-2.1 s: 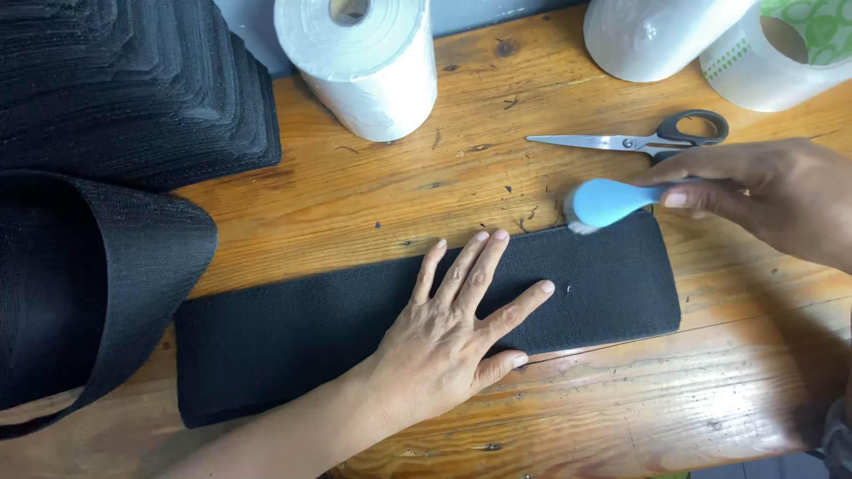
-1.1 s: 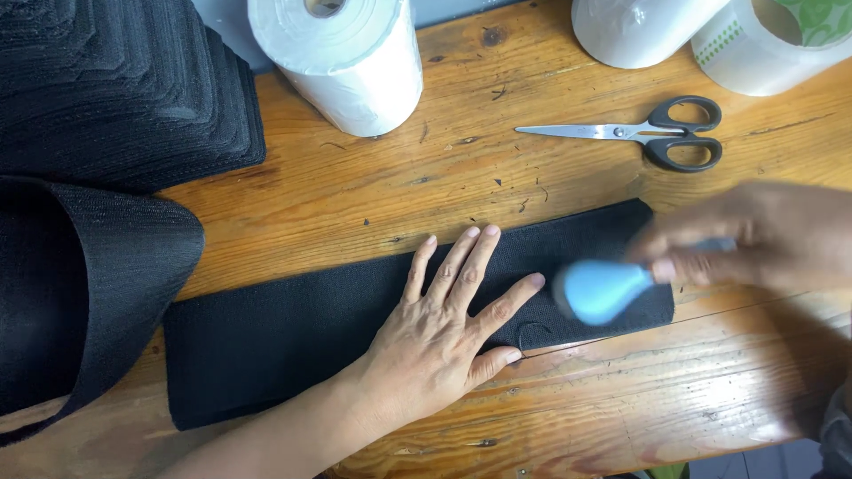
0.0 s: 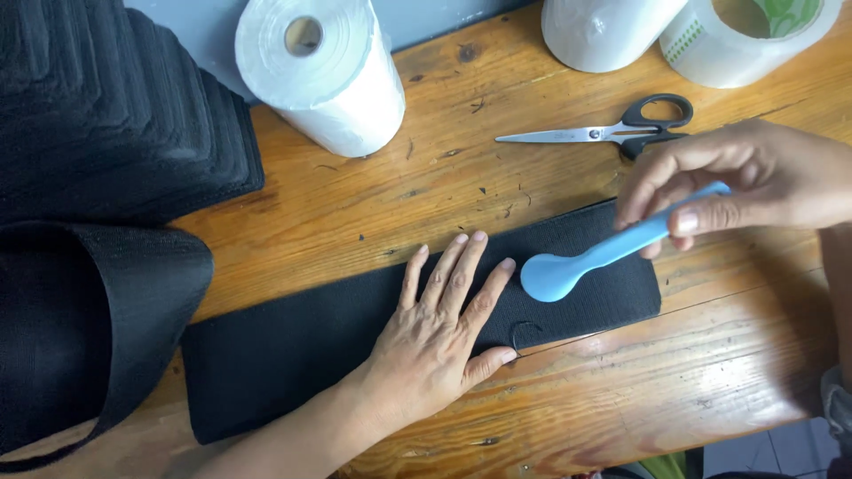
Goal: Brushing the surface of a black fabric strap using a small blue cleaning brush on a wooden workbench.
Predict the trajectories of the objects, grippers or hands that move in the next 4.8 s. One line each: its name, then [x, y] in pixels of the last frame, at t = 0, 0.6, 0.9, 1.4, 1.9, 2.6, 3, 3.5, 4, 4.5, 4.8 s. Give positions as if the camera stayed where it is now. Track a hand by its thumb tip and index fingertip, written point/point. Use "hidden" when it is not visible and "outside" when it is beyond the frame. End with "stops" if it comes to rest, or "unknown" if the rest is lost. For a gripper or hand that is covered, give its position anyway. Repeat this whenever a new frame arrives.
small blue cleaning brush: [612, 247] [589, 246] [632, 178] [586, 223] [587, 307] [644, 192] [648, 172] [683, 134] [616, 224] [622, 270] [613, 180]
left hand: [516, 353]/[510, 263] [514, 354]/[511, 264] [514, 352]/[512, 265] [495, 355]/[508, 266] stops
right hand: [682, 228]/[629, 219] [608, 228]/[584, 245] [643, 136]/[623, 171] [600, 191]/[578, 221] [593, 294]/[583, 324] [657, 159]/[633, 194] [668, 131]/[640, 168] [717, 83]/[679, 121] [623, 190]/[604, 226] [623, 241]/[614, 282] [637, 144]/[605, 179]

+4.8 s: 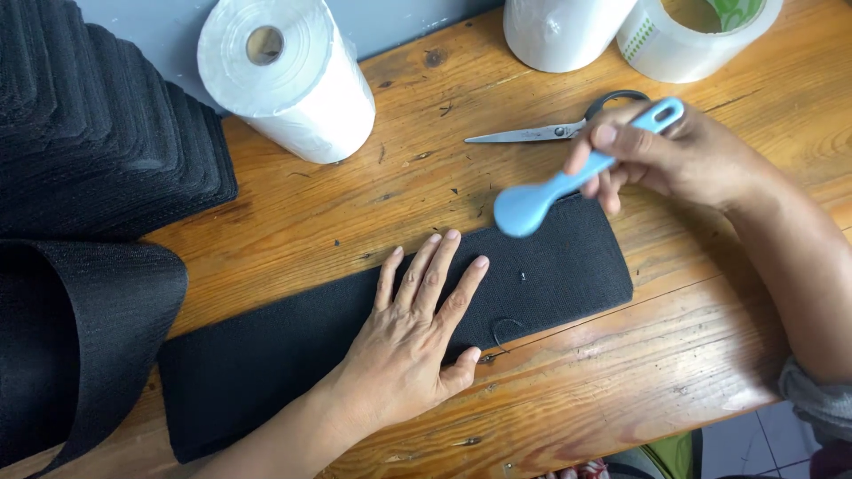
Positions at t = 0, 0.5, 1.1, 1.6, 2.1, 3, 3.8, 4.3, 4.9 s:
small blue cleaning brush: [576, 174] [574, 219] [584, 231] [572, 199] [574, 207] [564, 217] [589, 261] [572, 295] [553, 284]
right hand: [596, 138]/[570, 174] [586, 193]/[571, 223] [603, 205]/[596, 246] [603, 189]/[582, 214] [605, 200]/[589, 220] [593, 216]/[571, 231] [604, 237]/[612, 277] [579, 279]/[585, 315] [563, 271]/[565, 306]

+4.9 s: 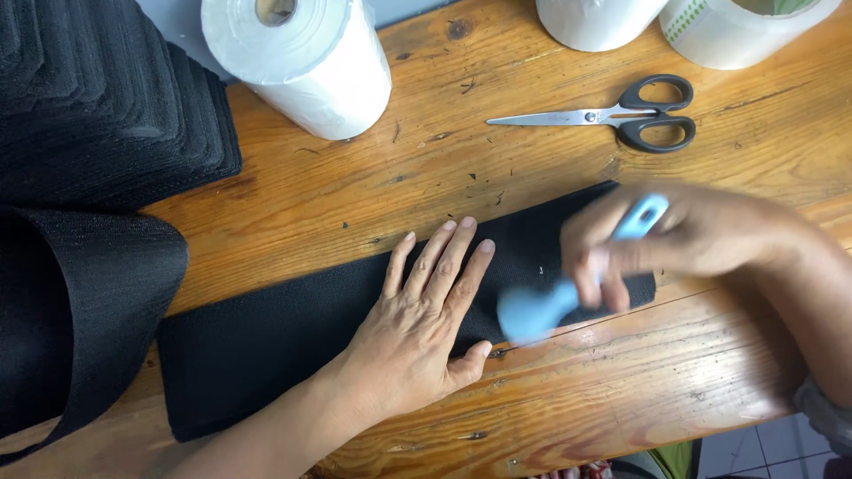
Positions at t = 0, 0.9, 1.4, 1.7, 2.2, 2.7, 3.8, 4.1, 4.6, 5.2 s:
small blue cleaning brush: [576, 281] [582, 328] [607, 277] [619, 196] [614, 174] [603, 179] [531, 260] [528, 268] [533, 269] [578, 349]
right hand: [590, 268]/[586, 304] [614, 330]/[614, 354] [643, 269]/[635, 304] [644, 165]/[635, 209] [639, 130]/[630, 183] [633, 148]/[616, 198] [512, 331]/[503, 304] [517, 335]/[519, 320] [510, 312]/[540, 320] [567, 425]/[563, 422]

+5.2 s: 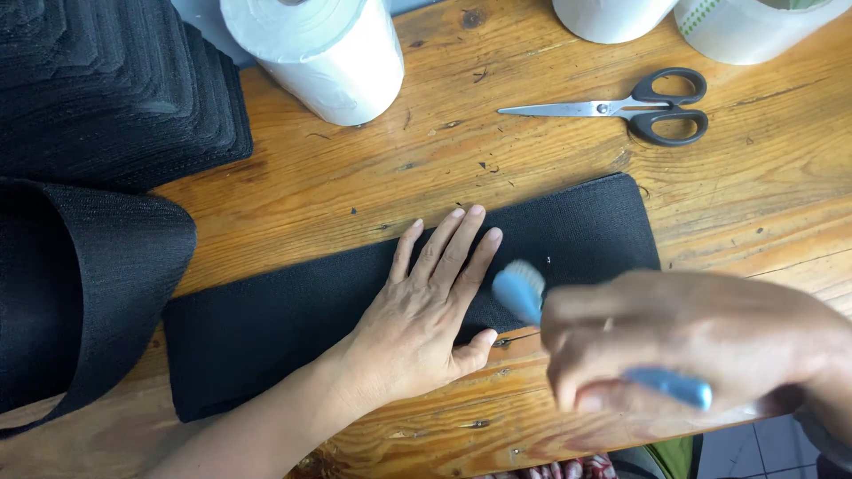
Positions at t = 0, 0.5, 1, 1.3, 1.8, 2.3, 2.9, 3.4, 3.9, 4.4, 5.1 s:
small blue cleaning brush: [586, 334] [624, 265] [614, 251] [614, 258] [656, 218] [678, 190] [737, 121] [753, 142] [680, 224] [764, 180] [698, 267]
left hand: [492, 339]/[495, 235] [492, 336]/[496, 231] [493, 337]/[497, 231] [491, 336]/[498, 232] [495, 336]/[502, 235] [502, 331]/[511, 240] [512, 345]/[512, 241] [510, 344]/[509, 241] [511, 336]/[512, 240] stops
right hand: [573, 408]/[569, 405] [630, 245]/[650, 295] [645, 235]/[631, 270] [634, 247]/[642, 285] [676, 173]/[683, 228] [680, 118]/[692, 192] [786, 17]/[751, 110] [765, 63]/[750, 142] [678, 174]/[701, 236] [760, 103]/[785, 193] [667, 227]/[707, 281]

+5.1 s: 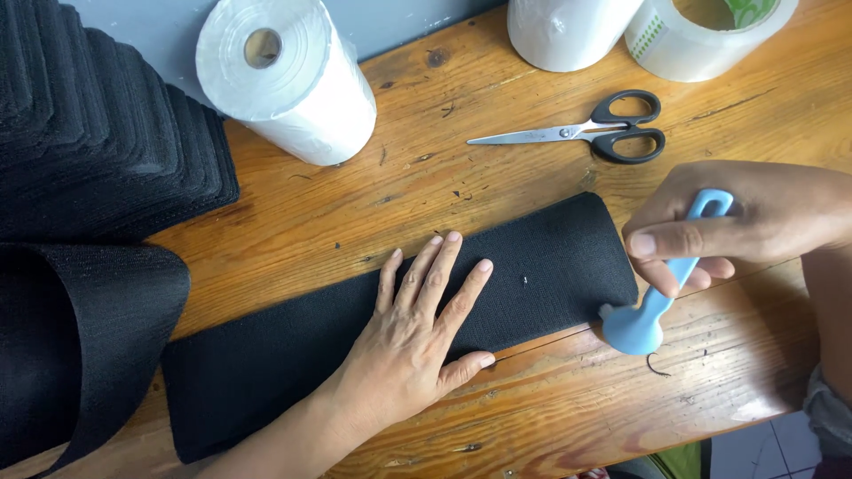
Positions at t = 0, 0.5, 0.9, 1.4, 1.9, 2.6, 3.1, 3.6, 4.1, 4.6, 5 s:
small blue cleaning brush: [666, 282] [602, 258] [617, 236] [639, 174] [644, 189] [611, 197] stops
left hand: [494, 359]/[489, 266] [496, 358]/[489, 266] [494, 357]/[488, 266] [496, 358]/[489, 266] [492, 357]/[488, 267] [497, 324]/[497, 309] [526, 286]/[508, 292] [499, 277]/[511, 288] [511, 285]/[507, 287] [513, 303]/[525, 287] [507, 282]/[519, 255]
right hand: [632, 246]/[677, 294] [608, 213]/[613, 265] [649, 181]/[628, 232] [661, 97]/[659, 174] [665, 105]/[665, 186] [618, 117]/[611, 196] [619, 125]/[611, 203] [612, 132]/[611, 211] [611, 128]/[607, 204] stops

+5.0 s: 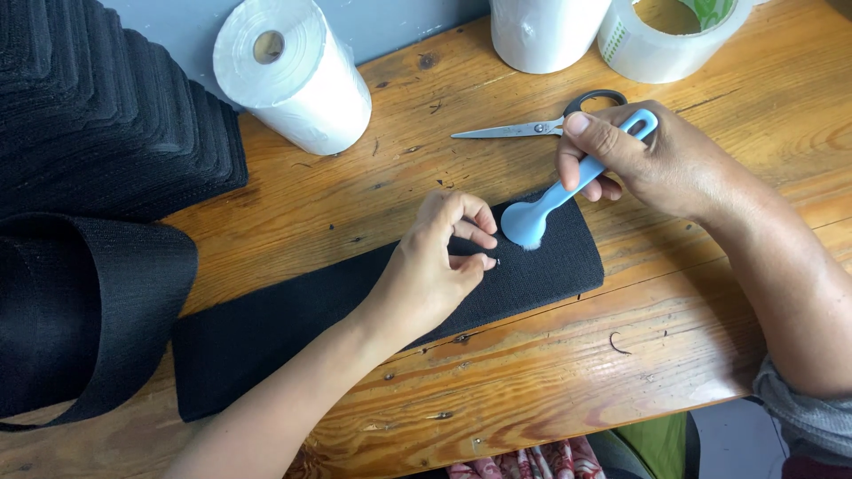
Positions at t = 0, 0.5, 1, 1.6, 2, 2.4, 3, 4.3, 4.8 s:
left hand: [481, 260]/[488, 232] [484, 260]/[490, 229] [485, 262]/[495, 227] [489, 270]/[508, 224] [483, 269]/[535, 227] [481, 265]/[505, 218] [521, 351]/[548, 351] [460, 338]/[459, 253] [457, 335]/[460, 253]
right hand: [565, 119]/[568, 189] [564, 121]/[567, 191] [564, 122]/[568, 193] [563, 125]/[570, 194] [562, 124]/[567, 195] [563, 123]/[570, 195] [561, 123]/[567, 193] [577, 124]/[579, 195] [581, 127]/[581, 196]

